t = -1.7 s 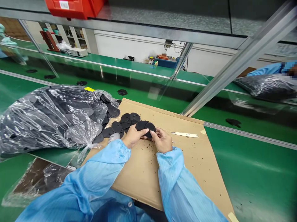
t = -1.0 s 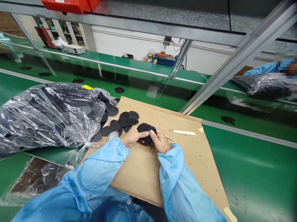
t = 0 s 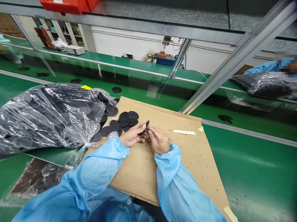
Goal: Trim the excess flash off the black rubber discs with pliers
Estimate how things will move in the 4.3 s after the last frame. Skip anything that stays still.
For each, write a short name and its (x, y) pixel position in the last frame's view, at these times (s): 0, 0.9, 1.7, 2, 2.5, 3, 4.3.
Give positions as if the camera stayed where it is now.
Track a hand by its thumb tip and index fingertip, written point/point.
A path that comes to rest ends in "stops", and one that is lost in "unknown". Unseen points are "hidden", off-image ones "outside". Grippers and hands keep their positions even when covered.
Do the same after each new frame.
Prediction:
stack of black rubber discs: (145, 128) (140, 122) (140, 122) (141, 123) (140, 122) (141, 126) (137, 132)
cream-handled cutting pliers: (169, 139) (153, 132) (150, 128) (150, 127) (152, 127) (152, 128) (146, 138)
left hand: (146, 125)/(147, 128) (139, 120)/(139, 119) (139, 120)/(139, 120) (139, 121)/(140, 121) (141, 123)/(140, 117) (140, 120)/(140, 120) (142, 125)/(143, 125)
right hand: (150, 131)/(145, 128) (153, 135)/(155, 133) (148, 132)/(149, 123) (150, 131)/(150, 124) (151, 130)/(151, 123) (150, 131)/(150, 124) (145, 140)/(141, 135)

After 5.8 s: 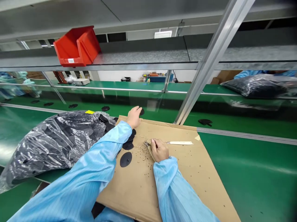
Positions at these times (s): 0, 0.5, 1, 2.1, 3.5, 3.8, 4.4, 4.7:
stack of black rubber discs: (141, 112) (107, 114) stops
left hand: (145, 121)/(145, 113) (153, 151)/(153, 142) (149, 151)/(150, 146) (150, 154)/(152, 149) stops
right hand: (152, 140)/(150, 141) (147, 145)/(146, 148) (141, 150)/(142, 154) (141, 150)/(142, 157) stops

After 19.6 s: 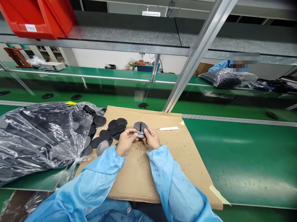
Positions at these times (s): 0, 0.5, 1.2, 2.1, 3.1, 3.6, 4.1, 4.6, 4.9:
black molded rubber pieces on a sprue: (141, 129) (139, 132) (136, 134) (137, 132) (135, 135) (135, 135) (136, 136) (129, 129) (130, 130)
left hand: (139, 134)/(136, 131) (136, 133)/(133, 122) (131, 127)/(132, 133) (138, 132)/(133, 124) (135, 131)/(132, 129) (133, 127)/(131, 131) (133, 126)/(130, 131) (128, 124)/(126, 125) (126, 123)/(125, 126)
right hand: (143, 128)/(143, 131) (143, 129)/(141, 129) (143, 128)/(142, 138) (140, 132)/(139, 131) (138, 134)/(137, 132) (137, 135)/(136, 131) (137, 136)/(134, 132) (139, 144)/(142, 135) (140, 141)/(144, 130)

